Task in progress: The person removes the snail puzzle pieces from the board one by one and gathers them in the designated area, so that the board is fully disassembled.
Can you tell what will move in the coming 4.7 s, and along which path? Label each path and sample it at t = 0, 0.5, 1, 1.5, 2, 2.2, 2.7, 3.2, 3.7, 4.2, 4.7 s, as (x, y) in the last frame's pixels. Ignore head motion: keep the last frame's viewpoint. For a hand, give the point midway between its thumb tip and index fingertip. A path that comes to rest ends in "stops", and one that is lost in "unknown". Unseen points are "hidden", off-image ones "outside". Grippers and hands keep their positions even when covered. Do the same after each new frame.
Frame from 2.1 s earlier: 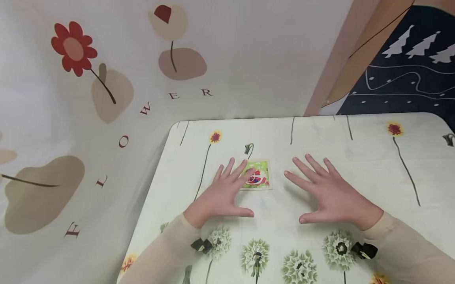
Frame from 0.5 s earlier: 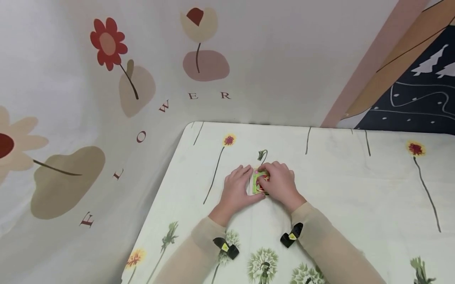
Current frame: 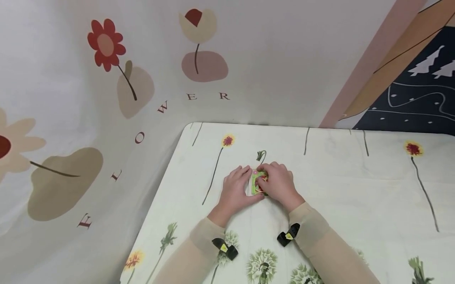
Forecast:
green puzzle piece with pink flower: (257, 173) (257, 173) (257, 173) (262, 172) (275, 170) (283, 171) (290, 173) (292, 173) (292, 174) hidden hidden
right hand: (251, 174) (251, 175) (251, 174) (252, 173) (268, 172) (277, 172) (284, 173) (287, 174) (285, 174) (268, 175) (260, 174)

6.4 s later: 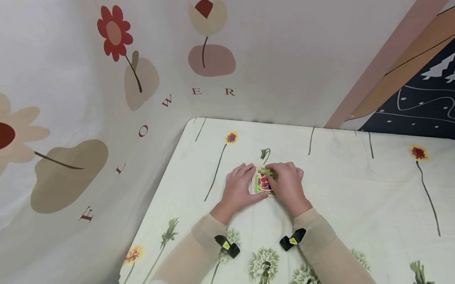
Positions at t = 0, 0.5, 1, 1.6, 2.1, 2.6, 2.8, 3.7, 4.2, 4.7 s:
green puzzle edge piece: (265, 171) (263, 171) (266, 169) (296, 170) (309, 172) (309, 173) (309, 173) hidden hidden hidden
right hand: (261, 172) (255, 173) (260, 169) (291, 169) (307, 171) (308, 171) (305, 171) (273, 174) stops

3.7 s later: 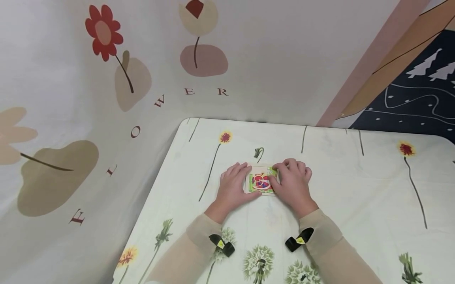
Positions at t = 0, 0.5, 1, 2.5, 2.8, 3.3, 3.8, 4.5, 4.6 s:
green puzzle corner piece: (272, 171) (273, 171) (273, 171) (302, 166) (317, 170) (319, 173) stops
right hand: (266, 173) (266, 173) (266, 173) (297, 169) (312, 172) (312, 175) (299, 169) (251, 177) (248, 178)

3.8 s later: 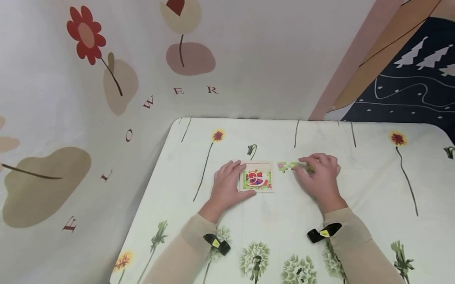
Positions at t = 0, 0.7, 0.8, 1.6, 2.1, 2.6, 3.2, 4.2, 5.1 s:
red and green puzzle piece: (249, 176) (249, 177) (249, 176) (249, 176) (251, 174) (268, 172) (285, 177) (286, 177) hidden
right hand: (292, 165) (244, 175) (242, 176) (241, 177) (243, 175) (260, 174) (279, 178) (281, 178) (249, 174)

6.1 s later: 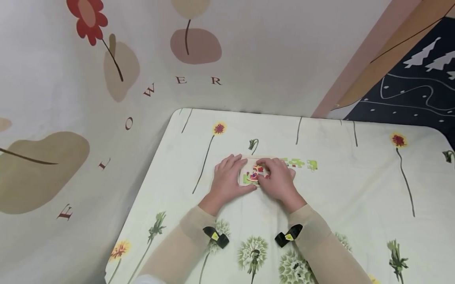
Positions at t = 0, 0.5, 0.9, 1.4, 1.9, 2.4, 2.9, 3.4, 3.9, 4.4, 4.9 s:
red snail shell puzzle piece: (258, 170) (258, 171) (261, 169) (287, 172) (298, 175) (298, 173) (298, 173) hidden hidden hidden hidden
right hand: (251, 169) (248, 171) (252, 170) (277, 173) (294, 176) (291, 174) (294, 174) (277, 175) (262, 170) stops

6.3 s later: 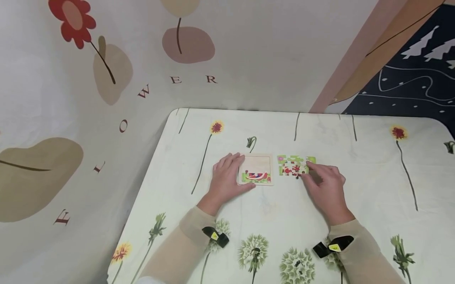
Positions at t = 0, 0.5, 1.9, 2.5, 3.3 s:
right hand: (299, 170) (308, 171) (277, 173) (239, 176) (239, 176)

